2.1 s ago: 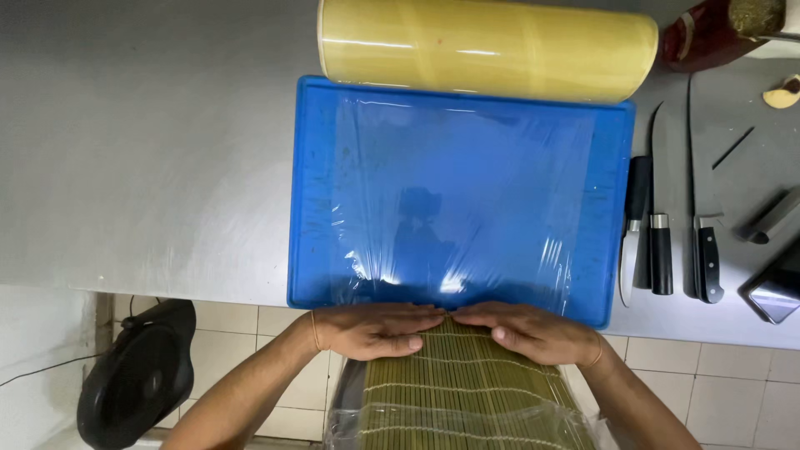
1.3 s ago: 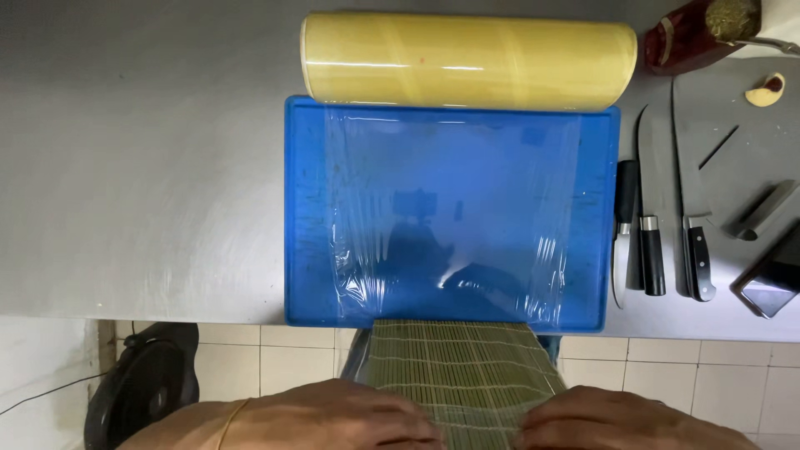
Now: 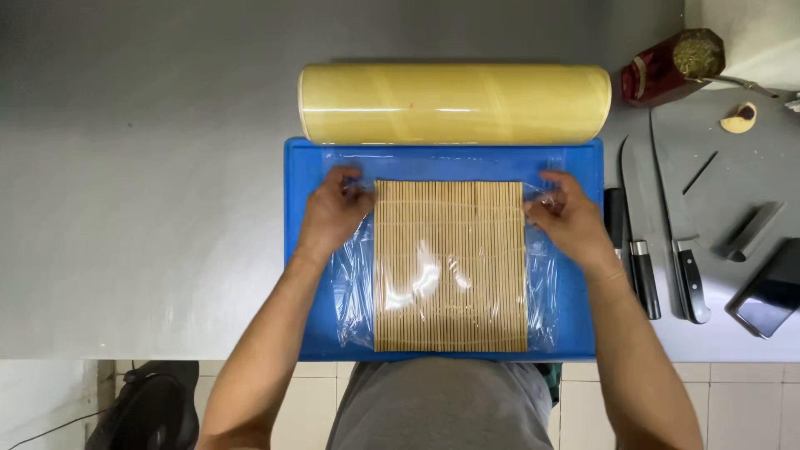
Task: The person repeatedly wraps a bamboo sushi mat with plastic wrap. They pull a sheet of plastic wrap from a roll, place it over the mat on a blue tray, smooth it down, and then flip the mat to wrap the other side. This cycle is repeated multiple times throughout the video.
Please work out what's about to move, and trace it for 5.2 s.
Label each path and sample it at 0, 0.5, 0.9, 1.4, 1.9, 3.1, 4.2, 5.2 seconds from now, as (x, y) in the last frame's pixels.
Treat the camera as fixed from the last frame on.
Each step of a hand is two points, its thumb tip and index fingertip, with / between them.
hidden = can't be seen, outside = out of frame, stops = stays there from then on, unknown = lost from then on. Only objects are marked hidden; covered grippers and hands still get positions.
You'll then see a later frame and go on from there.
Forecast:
left hand: (375, 199)/(360, 178) (350, 202)/(346, 183) (434, 227)/(407, 188) (435, 229)/(409, 188) (430, 228)/(407, 188) (412, 238)/(400, 211) (372, 252)/(375, 219) (408, 318)/(393, 285)
right hand: (525, 208)/(539, 176) (557, 205)/(568, 195) (517, 198)/(526, 190) (506, 201)/(512, 193) (501, 207)/(502, 193) (520, 238)/(525, 216) (534, 241)/(532, 216) (557, 342)/(559, 348)

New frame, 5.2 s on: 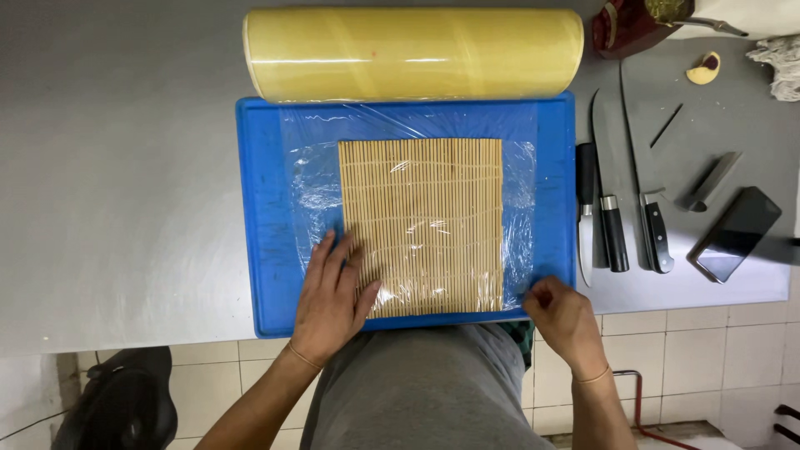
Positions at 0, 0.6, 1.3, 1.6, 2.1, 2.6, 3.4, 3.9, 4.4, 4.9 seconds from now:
bamboo sushi mat: (422, 226) (419, 224) (421, 225) (420, 225) (419, 225) (428, 229) (454, 67) (443, 82) (442, 90) (436, 123)
clear plastic wrap sheet: (416, 217) (413, 215) (415, 216) (415, 217) (415, 217) (423, 221) (454, 74) (443, 81) (443, 88) (435, 118)
left hand: (381, 282)/(363, 249) (450, 306)/(448, 268) (425, 312)/(424, 263) (426, 311)/(423, 263) (429, 317)/(424, 264) (368, 315)/(381, 299) (328, 60)/(321, 37) (331, 112)/(327, 101) (335, 130)/(335, 126) (329, 140)/(331, 147)
right hand: (530, 299)/(532, 304) (521, 310)/(507, 297) (519, 309)/(507, 300) (526, 310)/(505, 301) (511, 307)/(510, 292) (523, 309)/(524, 303) (641, 38)/(643, 37) (564, 97)/(580, 75) (525, 119)/(527, 120) (513, 131)/(503, 138)

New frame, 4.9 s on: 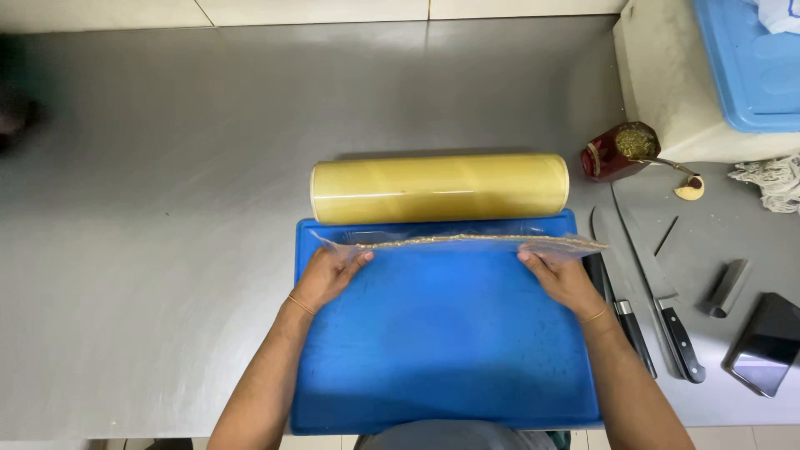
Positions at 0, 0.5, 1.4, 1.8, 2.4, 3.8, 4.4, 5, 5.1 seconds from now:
bamboo sushi mat: (456, 239) (464, 325) outside outside outside outside outside (452, 334) (452, 334)
clear plastic wrap sheet: (454, 238) (449, 281) (443, 333) (443, 338) (442, 336) (436, 340) (433, 337) (444, 326) (443, 325)
left hand: (368, 255)/(369, 260) (372, 298)/(382, 292) outside/(381, 440) outside/(380, 449) outside/(376, 442) outside outside (376, 282)/(377, 284) (377, 282)/(378, 284)
right hand: (519, 249)/(512, 253) (529, 328)/(515, 289) outside/(532, 429) outside/(531, 444) outside/(549, 438) outside outside (514, 278)/(524, 273) (513, 275)/(518, 275)

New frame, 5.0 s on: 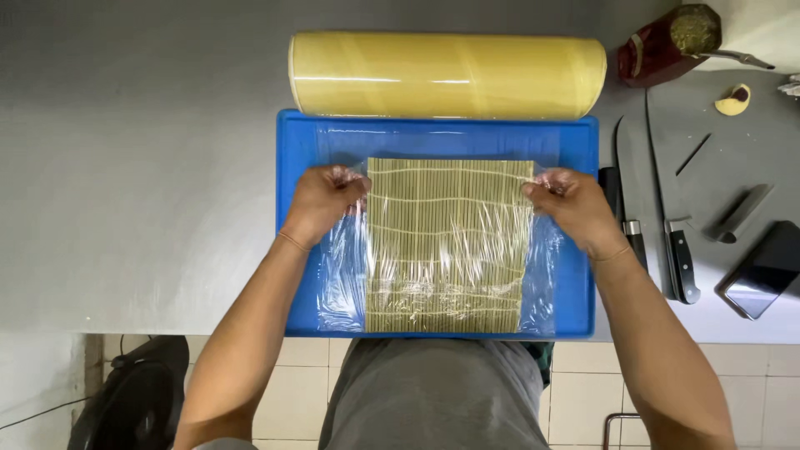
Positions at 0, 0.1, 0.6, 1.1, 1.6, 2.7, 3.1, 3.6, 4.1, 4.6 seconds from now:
left hand: (368, 183)/(369, 186) (369, 185)/(370, 187) (345, 174)/(338, 183) (436, 218)/(420, 182) (416, 192)/(381, 154) (362, 313)/(366, 268) (362, 323)/(364, 268) (402, 279)/(395, 249) (393, 261)/(361, 227) (387, 198)/(350, 165)
right hand: (522, 188)/(532, 183) (520, 186)/(525, 187) (545, 184)/(553, 188) (491, 197)/(501, 175) (482, 197)/(520, 165) (520, 302)/(517, 264) (516, 310)/(514, 267) (497, 280)/(501, 249) (500, 282)/(521, 246) (497, 200)/(531, 167)

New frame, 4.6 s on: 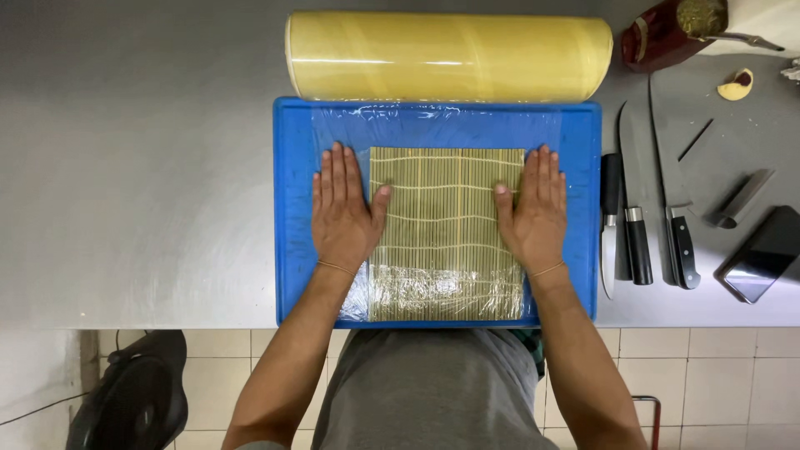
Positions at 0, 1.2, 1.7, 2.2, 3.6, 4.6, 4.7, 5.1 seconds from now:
bamboo sushi mat: (446, 234) (445, 236) (445, 237) (445, 234) (469, 109) (467, 283) (472, 312) (466, 383)
clear plastic wrap sheet: (440, 222) (438, 224) (436, 226) (436, 224) (471, 111) (449, 223) (450, 235) (440, 239)
left hand: (388, 187)/(349, 153) (435, 296)/(428, 264) (468, 304)/(463, 288) (492, 333)/(494, 287) (376, 143)/(365, 125) (364, 242)/(377, 232) (365, 267)/(377, 255) (361, 330)/(375, 314)
right hand: (500, 187)/(534, 153) (554, 303)/(569, 308) (544, 315)/(550, 296) (535, 317)/(527, 308) (543, 131)/(545, 131) (545, 239)/(519, 225) (553, 252)/(521, 246) (540, 335)/(519, 310)

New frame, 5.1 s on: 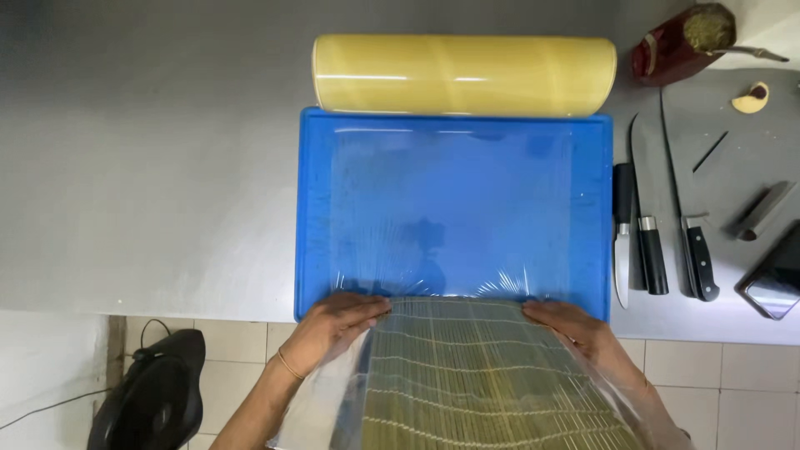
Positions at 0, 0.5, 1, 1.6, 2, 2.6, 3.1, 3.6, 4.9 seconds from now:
bamboo sushi mat: (475, 381) (474, 403) (469, 399) (474, 392) (465, 247) (456, 238) stops
clear plastic wrap sheet: (452, 238) (451, 236) (451, 233) (452, 230) (457, 231) (450, 223) stops
left hand: (373, 321)/(387, 306) (372, 343)/(387, 329) (359, 341)/(368, 324) (345, 331)/(352, 321) (344, 310)/(351, 307) (353, 238)/(344, 228) (363, 177)/(340, 138) (455, 214)/(430, 177) (373, 178)/(375, 167)
right hand: (550, 335)/(530, 311) (548, 353)/(527, 334) (552, 349)/(538, 328) (561, 336)/(550, 321) (558, 311)/(554, 316) (553, 248)/(568, 233) (561, 187)/(576, 165) (474, 197)/(506, 160) (536, 224)/(534, 216)

